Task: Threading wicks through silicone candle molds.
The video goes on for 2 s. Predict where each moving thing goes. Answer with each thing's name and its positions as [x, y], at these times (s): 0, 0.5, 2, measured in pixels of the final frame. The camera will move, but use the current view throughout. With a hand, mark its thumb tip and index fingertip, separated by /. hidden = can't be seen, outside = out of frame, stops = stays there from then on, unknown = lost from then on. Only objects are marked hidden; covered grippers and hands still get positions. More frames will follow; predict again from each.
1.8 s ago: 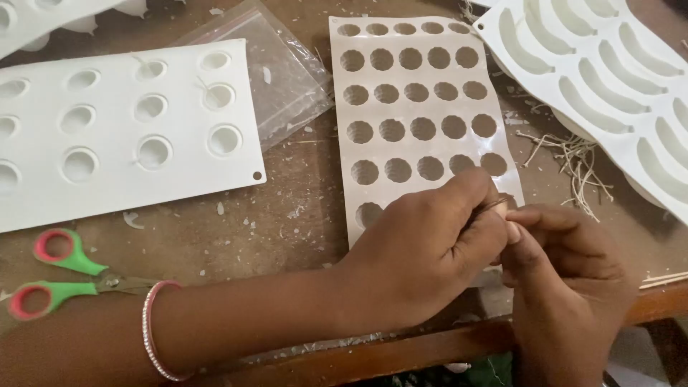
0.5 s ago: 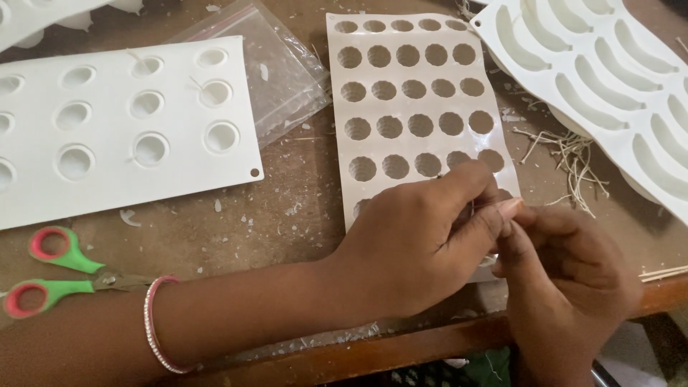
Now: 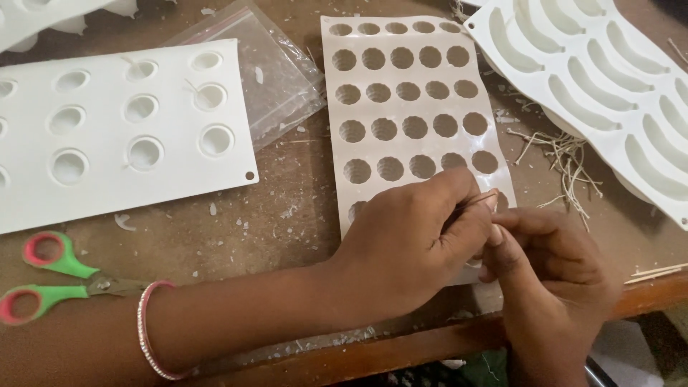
thin metal sewing needle: [480, 198] [462, 182] [487, 186]
white cotton wick: hidden [491, 217] [515, 206]
left hand: [492, 208]/[469, 220] [454, 198]/[464, 218] [475, 200]/[501, 216]
right hand: [497, 230]/[497, 218] [504, 222]/[502, 215] [534, 200]/[533, 206]

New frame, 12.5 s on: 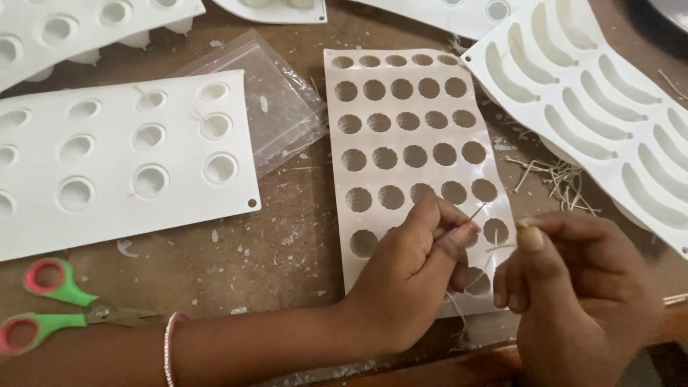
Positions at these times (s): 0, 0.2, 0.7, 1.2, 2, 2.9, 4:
white cotton wick: [510, 239] [485, 222] [481, 224] [482, 217] [482, 218] [480, 217] [475, 213]
left hand: [466, 229]/[468, 240] [458, 228]/[463, 238] [459, 233]/[463, 243] [459, 234]/[462, 244] [462, 235]/[464, 246] [461, 235]/[464, 245] [461, 213]/[461, 232]
right hand: [535, 232]/[534, 228] [498, 222]/[496, 219] [491, 220]/[491, 221] [489, 220]/[492, 220] [489, 219]/[493, 220] [486, 218]/[488, 218] [474, 224]/[485, 223]

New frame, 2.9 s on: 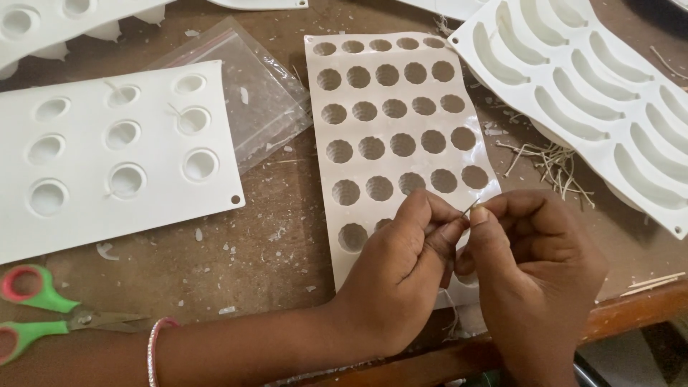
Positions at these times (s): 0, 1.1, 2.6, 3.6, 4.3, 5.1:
thin metal sewing needle: [470, 207] hidden [469, 206] [473, 206] [473, 208] [444, 168]
white cotton wick: [475, 207] [471, 204] [486, 216] [482, 202] [479, 203] [453, 203]
left hand: [456, 227]/[460, 237] [457, 204]/[456, 224] [453, 223]/[463, 239] [457, 226]/[462, 239] [458, 228]/[462, 240] [448, 193]/[440, 210]
right hand: [482, 209]/[483, 209] [469, 215]/[481, 214] [497, 213]/[506, 214] [488, 207]/[491, 211] [487, 210]/[481, 210] [449, 211]/[464, 212]

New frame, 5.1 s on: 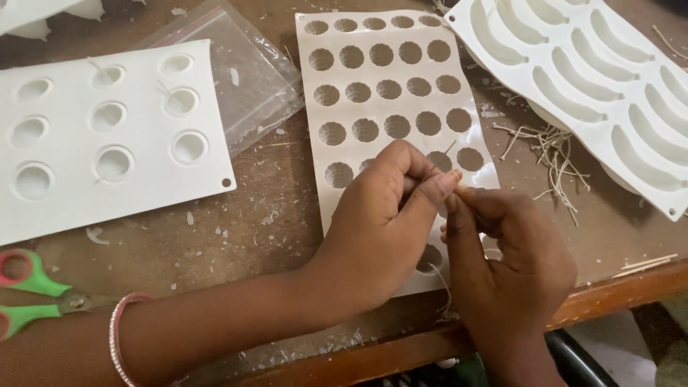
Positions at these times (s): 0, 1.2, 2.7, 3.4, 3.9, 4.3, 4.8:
thin metal sewing needle: [448, 151] [460, 155] [469, 179] stops
white cotton wick: [457, 187] [474, 190] [476, 177] stops
left hand: [452, 175]/[443, 194] [449, 173]/[452, 198] [456, 205]/[473, 209] [451, 215]/[473, 211] stops
right hand: [452, 195]/[468, 196] [482, 195]/[485, 190] [487, 181]/[488, 175] [487, 178]/[490, 177] stops

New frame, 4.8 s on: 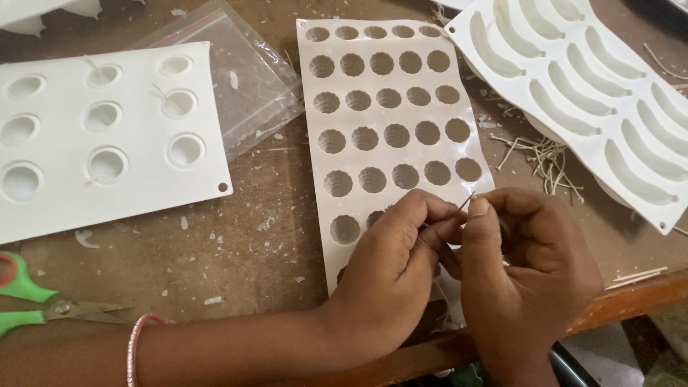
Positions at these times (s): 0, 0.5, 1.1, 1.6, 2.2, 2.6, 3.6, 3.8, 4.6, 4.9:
thin metal sewing needle: [466, 201] [465, 203] [466, 199] [458, 207] hidden hidden [466, 232] [462, 238] [455, 224] hidden
white cotton wick: [473, 197] [472, 196] [472, 189] [479, 204] [509, 212] [501, 217] [483, 207] [477, 203] [476, 232] [494, 319]
left hand: [446, 237]/[467, 232] [444, 239]/[466, 231] [450, 231]/[465, 231] [448, 235]/[466, 233] [517, 234]/[526, 206] [493, 208]/[501, 210] [470, 194]/[478, 208] [466, 193]/[476, 204] [464, 187]/[465, 200] [485, 196]/[473, 227]
right hand: [482, 198]/[488, 197] [483, 198]/[486, 197] [478, 202]/[484, 191] [470, 205]/[467, 203] [506, 222]/[500, 224] [489, 222]/[477, 208] [478, 215]/[464, 210] [479, 211]/[466, 206] [509, 219]/[525, 206] [472, 260]/[481, 246]

